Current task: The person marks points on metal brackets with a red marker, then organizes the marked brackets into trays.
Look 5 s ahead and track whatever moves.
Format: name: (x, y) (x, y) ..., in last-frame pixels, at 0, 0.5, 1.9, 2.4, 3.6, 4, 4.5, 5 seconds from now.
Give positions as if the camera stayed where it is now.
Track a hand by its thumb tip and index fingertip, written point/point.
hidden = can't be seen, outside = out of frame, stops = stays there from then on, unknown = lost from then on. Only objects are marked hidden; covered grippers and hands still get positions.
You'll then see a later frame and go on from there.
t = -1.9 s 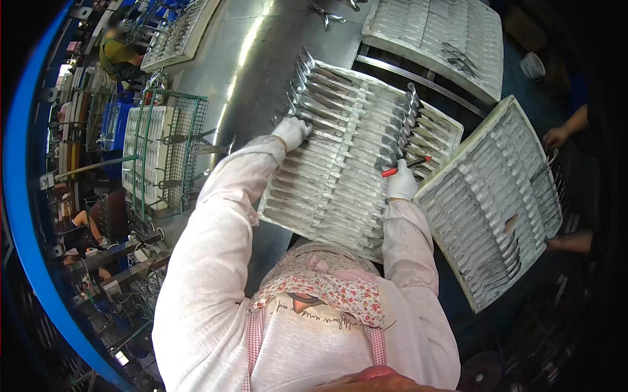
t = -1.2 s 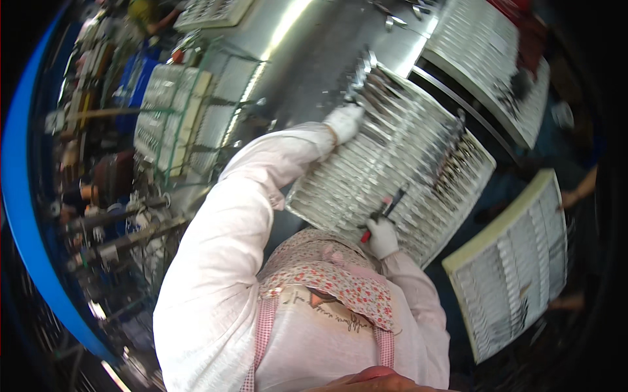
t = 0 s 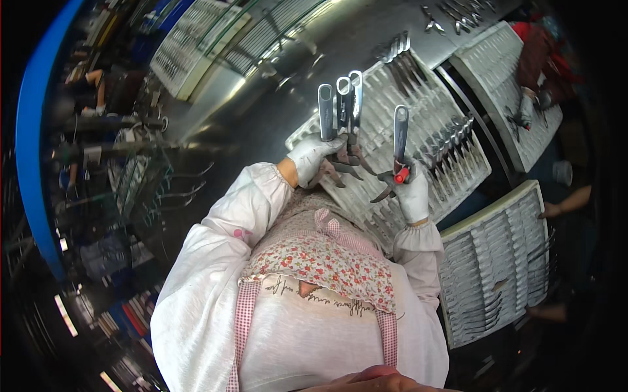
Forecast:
red and black marker: (402, 175) (348, 181) (232, 189) (246, 194) (280, 182) (329, 169) (317, 156) (280, 159)
bunch of Y-shaped metal brackets: (342, 132) (269, 170) (186, 225) (195, 224) (212, 200) (227, 197) (218, 204) (214, 204)
Y-shaped metal bracket: (400, 152) (335, 155) (232, 223) (244, 216) (258, 200) (297, 195) (292, 182) (267, 151)
left hand: (344, 136)/(351, 141) (241, 160)/(291, 162) (185, 224)/(183, 215) (198, 229)/(192, 220) (213, 205)/(209, 193) (228, 203)/(225, 190) (220, 210)/(221, 203) (215, 208)/(211, 199)
right hand: (387, 180)/(395, 161) (327, 187)/(338, 166) (235, 210)/(221, 213) (245, 208)/(235, 207) (267, 204)/(252, 197) (303, 193)/(291, 168) (300, 172)/(288, 159) (268, 170)/(269, 158)

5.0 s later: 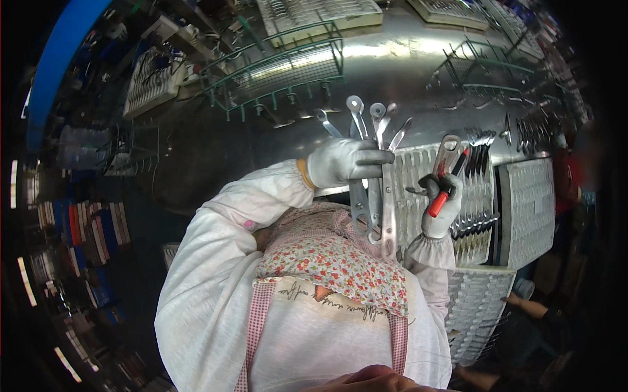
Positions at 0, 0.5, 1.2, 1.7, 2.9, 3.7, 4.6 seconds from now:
red and black marker: (448, 183) (393, 174) (271, 110) (301, 125) (306, 132) (281, 137) (449, 244)
bunch of Y-shaped metal brackets: (373, 176) (260, 171) (246, 72) (285, 74) hidden hidden hidden
Y-shaped metal bracket: (442, 171) (377, 155) (257, 124) (281, 146) (286, 144) (203, 162) hidden
left hand: (365, 179)/(379, 172) (261, 179)/(255, 180) (242, 72)/(240, 81) (290, 73)/(286, 84) (294, 94)/(294, 84) (199, 147)/(210, 148) (361, 160)/(363, 152)
right hand: (430, 182)/(441, 177) (374, 172)/(383, 166) (273, 124)/(268, 116) (297, 142)/(299, 136) (298, 147)/(292, 138) (274, 156)/(272, 142) (441, 237)/(447, 236)

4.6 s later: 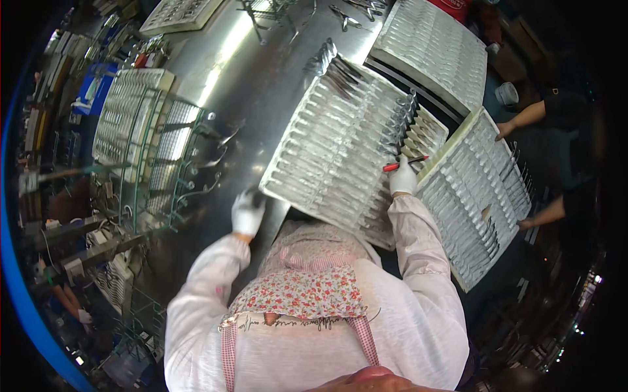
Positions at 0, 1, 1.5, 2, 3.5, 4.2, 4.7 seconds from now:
red and black marker: (405, 164) (344, 187) (355, 181) (367, 175) (292, 202) (303, 246) (304, 243)
bunch of Y-shaped metal brackets: (339, 73) (341, 72) (335, 71) (320, 69) (200, 265) (217, 299) (227, 295)
Y-shaped metal bracket: (396, 157) (357, 172) (355, 170) (358, 164) (270, 216) (272, 254) (282, 257)
left hand: (261, 200)/(255, 192) (327, 79)/(326, 73) (331, 68)/(328, 67) (327, 80)/(323, 80) (183, 250)/(208, 226) (234, 281)/(227, 287) (235, 282)/(236, 280)
right hand: (391, 167)/(397, 159) (348, 196)/(344, 194) (347, 188)/(351, 181) (354, 177)/(367, 166) (284, 218)/(276, 210) (285, 263)/(274, 269) (292, 258)/(283, 266)

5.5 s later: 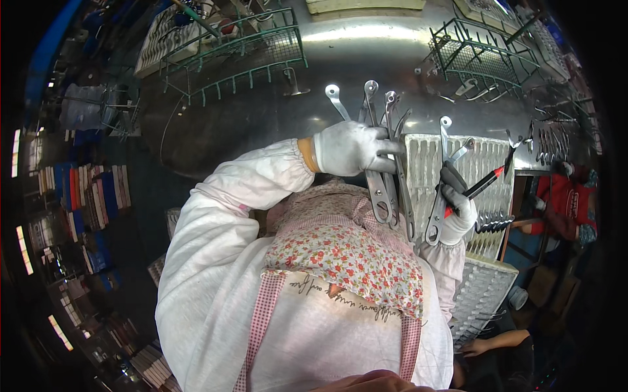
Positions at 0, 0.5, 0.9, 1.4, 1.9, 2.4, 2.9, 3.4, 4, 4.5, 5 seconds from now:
red and black marker: (474, 191) (451, 131) (393, 101) (396, 98) (483, 173) (453, 212) (480, 296) (432, 145) (343, 103) (351, 88) (368, 102)
bunch of Y-shaped metal brackets: (385, 167) (379, 172) (378, 180) (378, 180) (375, 144) (446, 169) (448, 175) (316, 128) (282, 121) (291, 104) (258, 43)
Y-shaped metal bracket: (444, 184) (458, 153) (393, 114) (393, 112) (470, 191) (444, 200) (478, 296) (419, 134) (330, 102) (342, 88) (355, 99)
left hand: (368, 162)/(389, 168) (367, 173)/(383, 180) (364, 176)/(378, 186) (361, 174)/(376, 185) (380, 150)/(387, 148) (456, 160)/(455, 171) (449, 186)/(445, 187) (329, 138)/(329, 137) (288, 134)/(287, 131) (293, 113)/(293, 114) (262, 45)/(260, 35)
right hand: (451, 193)/(448, 173) (472, 135)/(450, 132) (407, 89)/(384, 102) (400, 89)/(385, 101) (453, 189)/(472, 165) (437, 206)/(446, 208) (474, 298)/(483, 300) (428, 149)/(422, 135) (337, 97)/(333, 97) (341, 89)/(341, 82) (354, 96)/(355, 96)

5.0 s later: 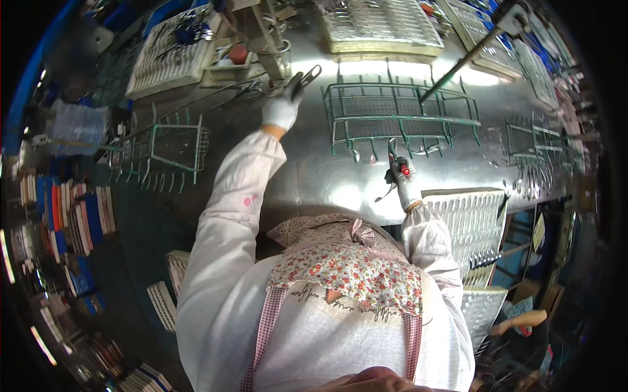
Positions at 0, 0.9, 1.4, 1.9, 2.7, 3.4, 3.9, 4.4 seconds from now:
red and black marker: (405, 171) (402, 178) (469, 264) (479, 273) (478, 265) (446, 258) (452, 262) (487, 257)
bunch of Y-shaped metal brackets: (296, 88) (295, 125) hidden hidden hidden hidden hidden hidden
bunch of Y-shaped metal brackets: hidden hidden hidden (506, 196) (466, 232) (470, 220) (488, 224) (477, 209)
Y-shaped metal bracket: hidden hidden hidden hidden (457, 258) (452, 262) (447, 256) (482, 242)
left hand: (302, 92)/(298, 78) (302, 116)/(306, 111) (340, 214)/(332, 205) (501, 204)/(503, 204) (464, 240)/(459, 235) (475, 223)/(467, 229) (502, 206)/(489, 224) (488, 215)/(480, 213)
right hand: (393, 163)/(393, 163) (400, 178)/(403, 167) (467, 259)/(471, 257) (476, 268)/(476, 267) (476, 264)/(477, 262) (441, 268)/(442, 265) (447, 253)/(453, 256) (483, 248)/(490, 240)

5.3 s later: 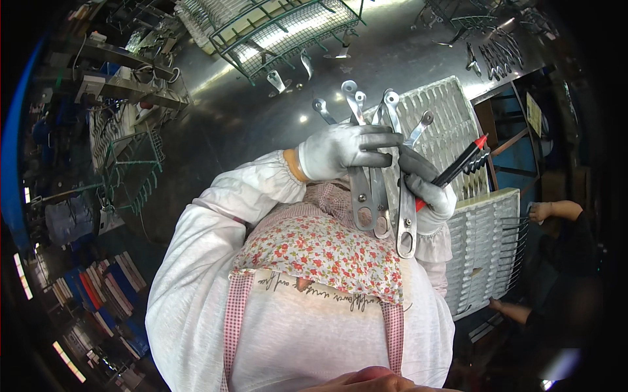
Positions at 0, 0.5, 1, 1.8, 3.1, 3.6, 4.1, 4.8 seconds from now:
red and black marker: (451, 172) (450, 172) (444, 147) (409, 122) (464, 117) (455, 126) (471, 135) (443, 290)
bunch of Y-shaped metal brackets: (363, 162) (373, 160) (386, 187) (386, 191) (384, 178) (390, 182) (393, 192) (435, 229)
Y-shaped metal bracket: (407, 176) (404, 177) (404, 201) (403, 206) (400, 201) (404, 204) (406, 213) (446, 276)
left hand: (365, 167)/(386, 162) (371, 166)/(390, 162) (375, 184)/(396, 183) (373, 189)/(392, 187) (380, 181)/(398, 173) (380, 180)/(401, 176) (381, 190)/(401, 190) (437, 239)/(423, 237)
right hand: (414, 184)/(406, 158) (408, 187)/(410, 169) (448, 157)/(449, 127) (401, 115)/(406, 105) (466, 104)/(467, 98) (452, 112)/(457, 106) (471, 122)/(470, 122) (446, 279)/(449, 277)

